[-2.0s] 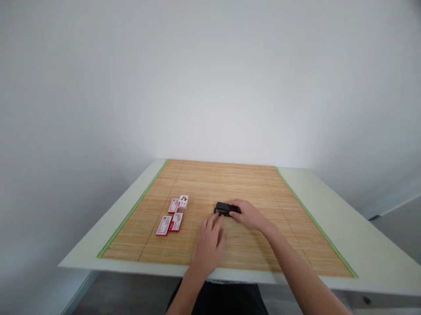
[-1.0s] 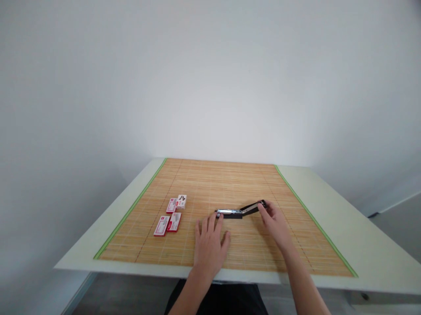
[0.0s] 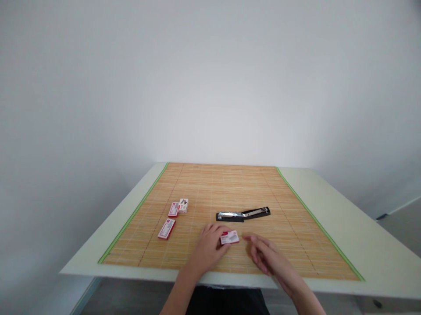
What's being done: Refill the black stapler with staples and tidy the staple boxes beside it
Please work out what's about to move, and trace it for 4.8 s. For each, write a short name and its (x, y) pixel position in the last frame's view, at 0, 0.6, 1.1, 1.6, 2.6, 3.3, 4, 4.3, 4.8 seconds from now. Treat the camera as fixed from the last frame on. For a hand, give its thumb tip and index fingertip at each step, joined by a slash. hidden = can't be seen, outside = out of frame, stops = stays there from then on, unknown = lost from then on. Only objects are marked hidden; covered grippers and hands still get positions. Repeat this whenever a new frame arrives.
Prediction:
red and white staple box: (230, 237) (241, 240) (241, 239) (229, 238) (234, 237) (239, 238) stops
left hand: (228, 245)/(233, 233) (239, 252)/(240, 231) (224, 246)/(225, 236) (225, 246)/(225, 236) (225, 247)/(225, 236) (224, 249)/(224, 230) (230, 247)/(230, 234) (230, 248)/(231, 241) (235, 251)/(230, 236)
right hand: (254, 237)/(247, 240) (261, 233)/(257, 244) (251, 246)/(246, 235) (233, 240)/(231, 242) (234, 238)/(232, 236) (252, 241)/(250, 230) (246, 246)/(241, 237) stops

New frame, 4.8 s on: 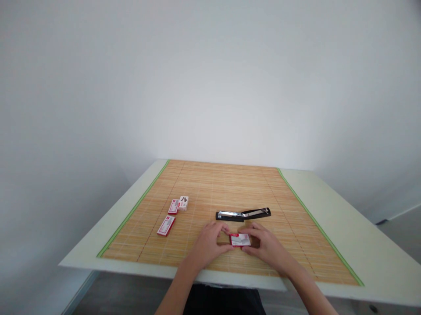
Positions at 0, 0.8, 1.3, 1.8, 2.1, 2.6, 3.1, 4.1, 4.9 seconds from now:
black stapler: (243, 214) (247, 225) (246, 226) (247, 225) (248, 225) (233, 223) (246, 221) (240, 231) (239, 232)
red and white staple box: (240, 240) (238, 241) (238, 241) (238, 241) (238, 241) (238, 241) (238, 241) (232, 240) (233, 246)
left hand: (234, 250)/(230, 235) (229, 232)/(226, 225) (229, 231)/(226, 224) (229, 231)/(226, 224) (229, 231)/(226, 224) (228, 232)/(226, 224) (227, 229)/(227, 219) (241, 259)/(234, 235) (167, 240)/(175, 219)
right hand: (244, 249)/(240, 235) (232, 225)/(231, 226) (233, 227)/(232, 224) (234, 231)/(231, 229) (270, 218)/(273, 210) (230, 223)/(233, 220) (246, 221)/(244, 214) (241, 233)/(238, 230) (246, 231)/(242, 230)

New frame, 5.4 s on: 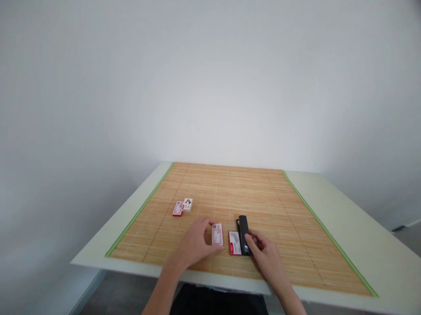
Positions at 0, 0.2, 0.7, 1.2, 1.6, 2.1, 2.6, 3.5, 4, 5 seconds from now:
black stapler: (244, 234) (243, 235) (243, 234) (243, 235) (244, 235) (243, 234) (244, 235) (245, 235) (286, 229) (297, 228)
red and white staple box: (217, 234) (233, 241) (236, 244) (236, 244) (236, 244) (236, 244) (236, 244) hidden hidden hidden
red and white staple box: (178, 208) (178, 208) (186, 214) (194, 219) (234, 239) (235, 239) (235, 239) (237, 240) (280, 234) (291, 233)
small white staple box: (187, 204) (187, 204) (187, 204) (187, 204) (187, 204) (189, 202) (221, 216) (234, 222) (272, 217) (282, 216)
left hand: (220, 248)/(217, 226) (238, 257)/(237, 234) (199, 215)/(196, 205) (198, 228)/(195, 210) (239, 254)/(240, 231) (203, 208)/(202, 206) (221, 212)/(219, 210) (232, 231)/(232, 223) (276, 237)/(277, 215) (282, 241)/(281, 218)
right hand: (247, 236)/(245, 233) (248, 236)/(245, 233) (248, 236)/(245, 233) (248, 236)/(245, 233) (247, 237)/(244, 234) (248, 237)/(244, 233) (241, 259)/(249, 233) (241, 257)/(246, 233) (286, 248)/(285, 228) (299, 247)/(296, 229)

